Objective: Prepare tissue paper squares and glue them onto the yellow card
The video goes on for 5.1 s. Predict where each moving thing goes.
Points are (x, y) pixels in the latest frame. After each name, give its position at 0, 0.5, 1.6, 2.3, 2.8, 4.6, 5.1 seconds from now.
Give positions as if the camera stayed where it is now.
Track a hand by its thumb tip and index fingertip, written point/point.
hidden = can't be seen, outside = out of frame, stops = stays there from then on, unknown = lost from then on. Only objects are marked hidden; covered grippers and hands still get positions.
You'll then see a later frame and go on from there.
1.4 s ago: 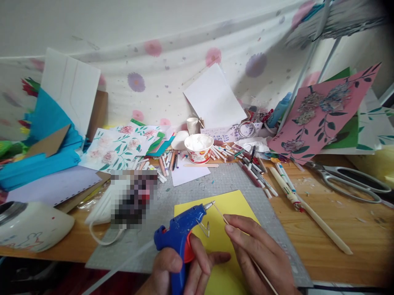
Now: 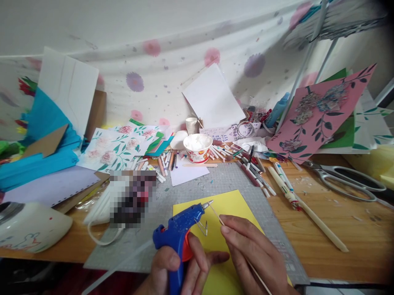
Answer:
blue hot glue gun: (177, 231) (176, 230) (175, 231) (182, 240) (182, 239) (200, 274) (180, 237)
pointed wooden craft stick: (242, 253) (234, 253) (236, 256) (269, 248) (273, 232) (273, 274) (272, 262)
left hand: (181, 258)/(204, 271) (178, 254)/(201, 268) (179, 254)/(202, 267) (194, 275)/(218, 276) (188, 270)/(215, 275) outside/(233, 287) (188, 271)/(214, 274)
right hand: (233, 241)/(220, 233) (232, 244)/(218, 236) (231, 246)/(219, 235) (247, 237)/(240, 228) (262, 224)/(250, 218) (261, 262)/(244, 252) (257, 255)/(248, 241)

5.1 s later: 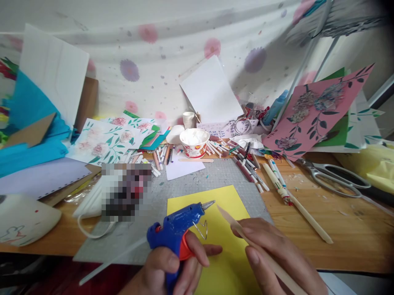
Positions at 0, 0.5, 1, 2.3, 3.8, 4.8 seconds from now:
pointed wooden craft stick: (263, 254) (252, 248) (277, 236) (269, 216) (270, 202) (269, 234)
left hand: (181, 264)/(206, 266) (175, 258)/(197, 269) (174, 259)/(197, 271) (181, 282)/(175, 293) (176, 287)/outside (183, 268)/outside
right hand: (249, 248)/(241, 234) (247, 241)/(233, 229) (256, 229)/(247, 219) (262, 210)/(248, 208) (261, 198)/(254, 206) (245, 229)/(238, 225)

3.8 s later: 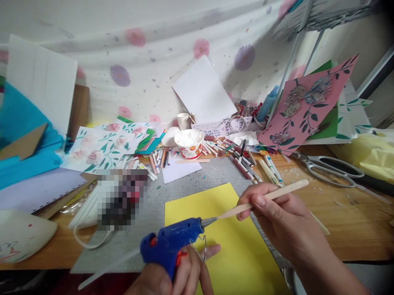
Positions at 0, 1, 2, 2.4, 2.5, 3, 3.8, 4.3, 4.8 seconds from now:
blue hot glue gun: (168, 243) (168, 237) (182, 225) (181, 224) (181, 224) (180, 223) (184, 234) (197, 255) (190, 242)
pointed wooden craft stick: (263, 199) (263, 232) (267, 225) (271, 225) (271, 225) (270, 230) (263, 213) (246, 222) (258, 218)
left hand: (172, 293)/outside (179, 273)/outside (168, 226)/(187, 263) (171, 215)/(179, 267) (173, 216)/(181, 264) (176, 213)/(175, 267) (176, 225)/(176, 277) (184, 247)/(196, 282) (179, 240)/(184, 292)
right hand: (254, 196)/(247, 204) (240, 228)/(233, 225) (248, 222)/(238, 221) (246, 220)/(234, 216) (245, 221)/(233, 216) (236, 220)/(228, 225) (253, 213)/(246, 215) (237, 220)/(233, 222) (254, 219)/(249, 227)

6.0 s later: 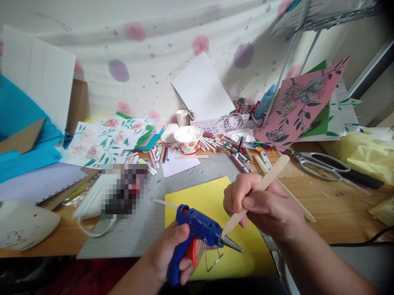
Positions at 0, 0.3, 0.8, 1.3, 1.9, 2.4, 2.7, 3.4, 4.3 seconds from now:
blue hot glue gun: (195, 229) (194, 227) (192, 225) (192, 223) (191, 222) (190, 223) (192, 227) (189, 222) (189, 223)
pointed wooden craft stick: (255, 195) (240, 188) (242, 183) (232, 189) (247, 190) (240, 191) (238, 193) stops
left hand: (188, 223)/(196, 263) (189, 221)/(195, 261) (187, 217)/(192, 262) (189, 215)/(208, 244) (186, 216)/(183, 261) (186, 217)/(183, 261) (186, 219)/(194, 261) (183, 215)/(180, 257) (183, 216)/(179, 259)
right hand: (239, 203)/(237, 210) (231, 205)/(231, 213) (236, 190)/(232, 197) (224, 199)/(221, 206) (239, 194)/(236, 199) (233, 192)/(233, 198) (232, 194)/(231, 200) (238, 188)/(235, 196) (240, 197)/(233, 198)

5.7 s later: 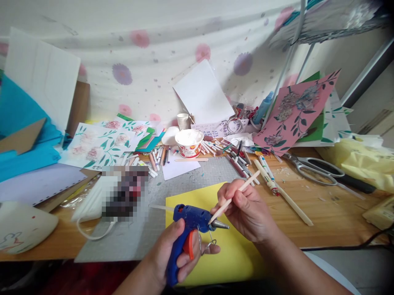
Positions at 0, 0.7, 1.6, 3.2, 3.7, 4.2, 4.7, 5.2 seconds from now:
blue hot glue gun: (188, 223) (189, 227) (187, 222) (272, 179) (322, 183) stops
pointed wooden craft stick: (234, 197) (241, 195) (268, 188) hidden hidden (348, 272) (233, 206) (236, 217)
left hand: (184, 216)/(204, 242) (185, 218)/(197, 254) (183, 215)/(182, 259) (215, 247)/(218, 213) unknown
right hand: (236, 193)/(230, 198) (240, 194)/(234, 202) (266, 182)/(261, 187) (264, 194)/(266, 197) (317, 193)/(322, 200) (320, 250)/(304, 249) (215, 207)/(218, 216) (215, 218)/(215, 222)

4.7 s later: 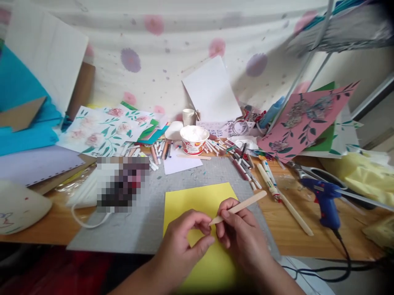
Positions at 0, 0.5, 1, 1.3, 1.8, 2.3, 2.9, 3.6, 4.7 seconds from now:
pointed wooden craft stick: (238, 208) (239, 219) (240, 223) (240, 231) (238, 233) (238, 233) (236, 228) (236, 235) (236, 232)
left hand: (212, 236)/(212, 230) (196, 222)/(202, 229) (195, 221)/(199, 228) (198, 225)/(199, 233) (196, 226)/(199, 233) (197, 228)/(197, 233) (195, 226)/(196, 231) stops
right hand: (219, 207)/(220, 217) (216, 218)/(216, 222) (213, 219)/(215, 223) (210, 225)/(210, 228) (208, 228)/(208, 230) (208, 227)/(208, 231) (209, 227)/(210, 226) (208, 233)/(207, 233) (207, 231)/(207, 230)

